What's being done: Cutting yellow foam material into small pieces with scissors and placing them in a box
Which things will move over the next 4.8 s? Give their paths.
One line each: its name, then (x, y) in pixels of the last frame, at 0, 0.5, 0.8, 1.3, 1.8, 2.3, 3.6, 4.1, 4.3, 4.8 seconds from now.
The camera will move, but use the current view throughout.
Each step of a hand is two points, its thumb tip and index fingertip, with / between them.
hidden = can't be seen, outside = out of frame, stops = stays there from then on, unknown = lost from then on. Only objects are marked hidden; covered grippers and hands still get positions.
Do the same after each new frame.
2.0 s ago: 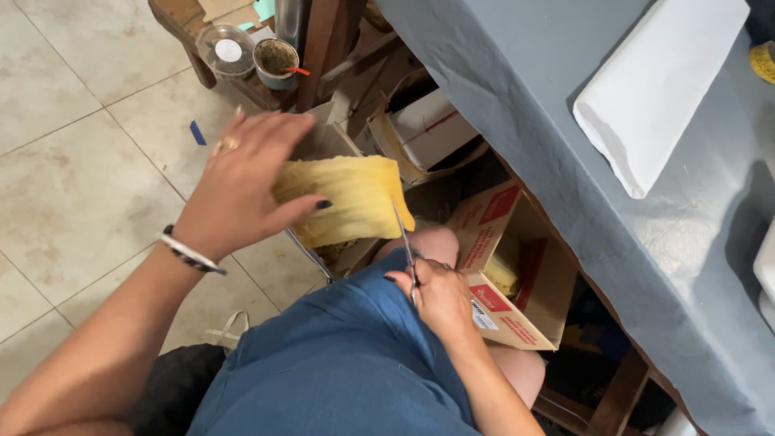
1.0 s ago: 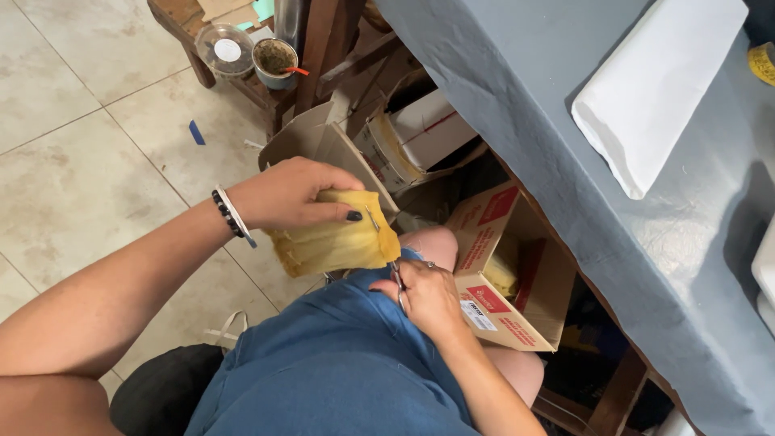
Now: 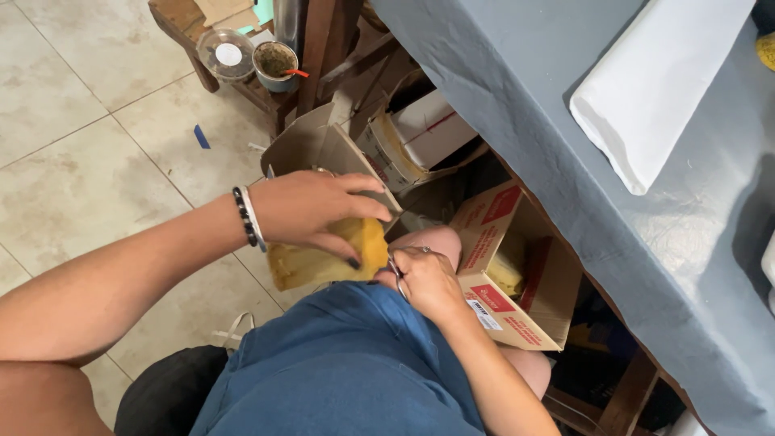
metal scissors: (392, 264) (389, 260) (392, 257) (433, 234) (430, 246) (430, 234) (384, 244) (350, 230) stops
yellow foam block: (327, 253) (327, 261) (325, 262) (343, 241) (353, 240) (357, 231) (711, 204) stops
yellow foam strip: hidden (387, 225) (389, 224) (377, 176) (375, 188) (269, 97) (326, 200) (319, 205) (314, 204) (313, 205)
left hand: (358, 260)/(390, 222) (375, 229)/(376, 231) (374, 226)/(378, 226) (368, 184)/(362, 192) (362, 187)/(360, 184) (278, 113)/(279, 119) (310, 200)/(318, 188) (305, 205)/(312, 193) stops
right hand: (376, 276)/(399, 273) (375, 279)/(396, 278) (379, 283)/(403, 276) (379, 253)/(397, 222) (371, 243)/(390, 233) (379, 240)/(394, 229) (375, 272)/(386, 271) (339, 255)/(352, 266) (341, 259)/(350, 269) (340, 264)/(349, 273)

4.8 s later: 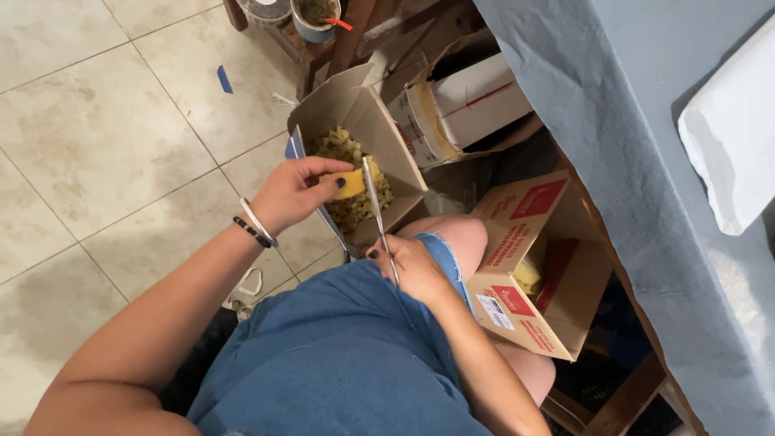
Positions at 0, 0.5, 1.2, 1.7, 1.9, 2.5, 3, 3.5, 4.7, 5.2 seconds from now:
metal scissors: (378, 218) (379, 218) (374, 221) (372, 227) (370, 227) (404, 232) (543, 360) (534, 407) (359, 194) (351, 203)
yellow foam block: outside outside outside outside outside outside outside outside (300, 154) (294, 163)
yellow foam strip: (346, 184) (347, 180) (353, 186) (358, 188) (364, 193) hidden hidden hidden hidden hidden
left hand: (338, 185)/(348, 168) (341, 186)/(343, 165) (350, 187)/(350, 171) (350, 188)/(345, 164) (354, 194)/(341, 160) (344, 171)/(340, 141) (736, 275)/(749, 240) outside (336, 181)/(317, 162) (313, 170)/(303, 169)
right hand: (367, 249)/(374, 259) (368, 251)/(378, 264) (363, 250)/(375, 265) (365, 263)/(374, 264) (364, 261)/(373, 264) (396, 271)/(397, 275) (503, 378)/(515, 386) (504, 418)/(509, 427) (351, 222)/(367, 226) (342, 218)/(344, 244)

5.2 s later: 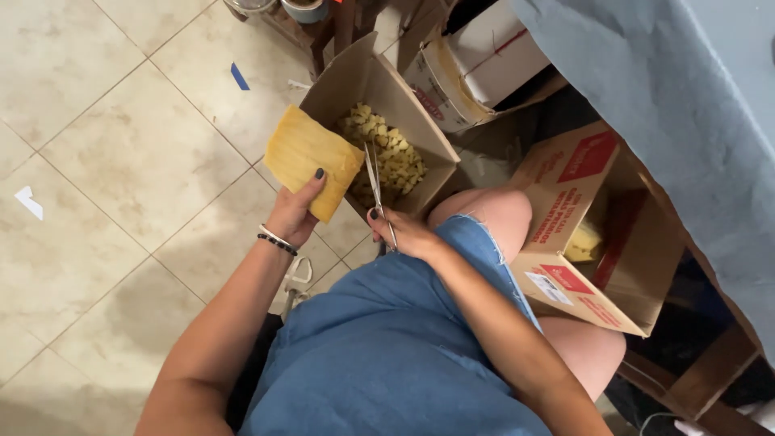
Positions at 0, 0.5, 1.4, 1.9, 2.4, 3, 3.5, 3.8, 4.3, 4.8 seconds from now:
metal scissors: (375, 194) (381, 191) (385, 192) (383, 195) (384, 191) (390, 188) (391, 190) (386, 192) (390, 194) (392, 190)
yellow foam block: (312, 160) (327, 159) (338, 161) (331, 158) (331, 157) (335, 154) (340, 154) (333, 154) (342, 158) (334, 155)
left hand: (329, 168)/(321, 165) (345, 169)/(336, 163) (364, 179)/(353, 171) (348, 168)/(341, 164) (346, 166)/(340, 162) (357, 164)/(345, 156) (370, 168)/(354, 156) (354, 162)/(343, 157) (365, 168)/(358, 160) (354, 170)/(341, 158)
right hand: (368, 212)/(376, 236) (370, 210)/(381, 230) (376, 211)/(394, 226) (372, 223)/(384, 224) (373, 214)/(387, 232) (381, 218)/(391, 230) (389, 220)/(397, 223) (377, 211)/(389, 229) (376, 213)/(384, 226) (380, 213)/(391, 232)

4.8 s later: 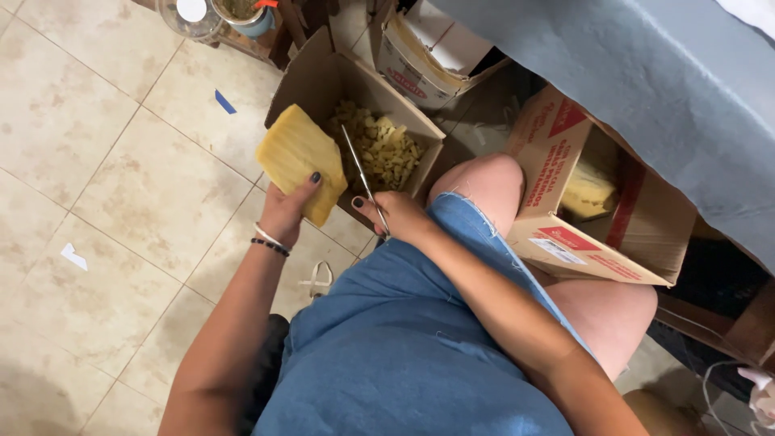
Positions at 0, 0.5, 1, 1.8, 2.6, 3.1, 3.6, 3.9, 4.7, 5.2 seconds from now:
metal scissors: (364, 183) (361, 186) (356, 193) (389, 162) (416, 158) (365, 181) (361, 185) (358, 188) (361, 189) (366, 185)
yellow foam block: (302, 160) (311, 196) (300, 189) (323, 166) (349, 176) (291, 166) (288, 164) (283, 168) (296, 172) (287, 174)
left hand: (319, 172)/(307, 162) (315, 193)/(308, 182) (303, 184)/(292, 170) (306, 183)/(321, 174) (345, 200)/(331, 168) (289, 175)/(275, 147) (285, 169)/(273, 148) (279, 170)/(267, 149) (302, 178)/(291, 163) (286, 179)/(275, 156)
right hand: (356, 208)/(373, 224) (348, 217)/(377, 213) (350, 215)/(376, 226) (383, 171)/(373, 191) (373, 181)/(385, 184) (356, 218)/(375, 212) (358, 214)/(373, 221) (358, 214)/(377, 226) (355, 218)/(379, 220) (358, 213)/(372, 222)

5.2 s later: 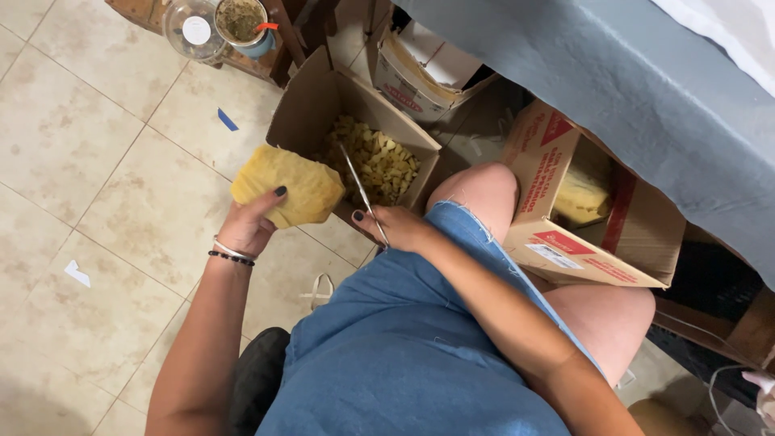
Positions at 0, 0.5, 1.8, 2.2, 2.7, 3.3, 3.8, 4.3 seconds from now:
metal scissors: (363, 195) (394, 171) (367, 201) (365, 189) (364, 189) (363, 196) stops
yellow foam block: (287, 187) (330, 184) (304, 151) (307, 161) (294, 157) (310, 168) (306, 165) (317, 187)
left hand: (287, 191)/(276, 170) (342, 208)/(339, 197) (344, 167)/(335, 170) (352, 182)/(344, 182) (333, 177)/(322, 175) (350, 193)/(343, 186) (341, 191)/(330, 182) (314, 206)/(315, 198)
right hand: (357, 223)/(370, 231) (365, 205)/(369, 202) (355, 217)/(372, 238) (357, 213)/(371, 233) (357, 213)/(374, 239) (350, 220)/(366, 231) (354, 219)/(375, 239) (351, 227)/(370, 226)

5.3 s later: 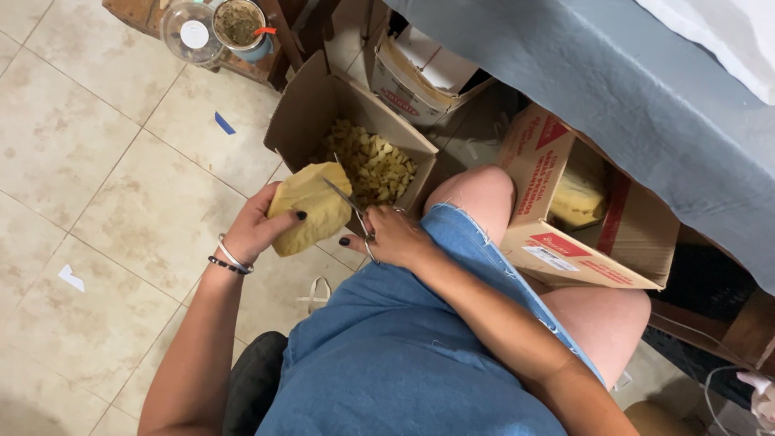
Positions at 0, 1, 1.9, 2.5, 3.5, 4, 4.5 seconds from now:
metal scissors: (355, 207) (356, 209) (356, 202) (359, 203) (401, 173) (379, 191) (355, 203)
yellow foam block: (310, 207) (295, 193) (293, 190) (307, 190) (341, 200) (328, 193) (328, 189)
left hand: (302, 215)/(299, 188) (275, 184)/(265, 163) (273, 180)/(266, 162) (279, 184)/(278, 170) (344, 221)/(314, 169) (333, 230)/(318, 156) (332, 225)/(318, 156)
right hand: (348, 240)/(373, 233) (352, 239)/(372, 237) (350, 229)/(371, 240) (352, 228)/(369, 236) (356, 213)/(366, 205) (362, 222)/(366, 215) (351, 240)/(368, 235)

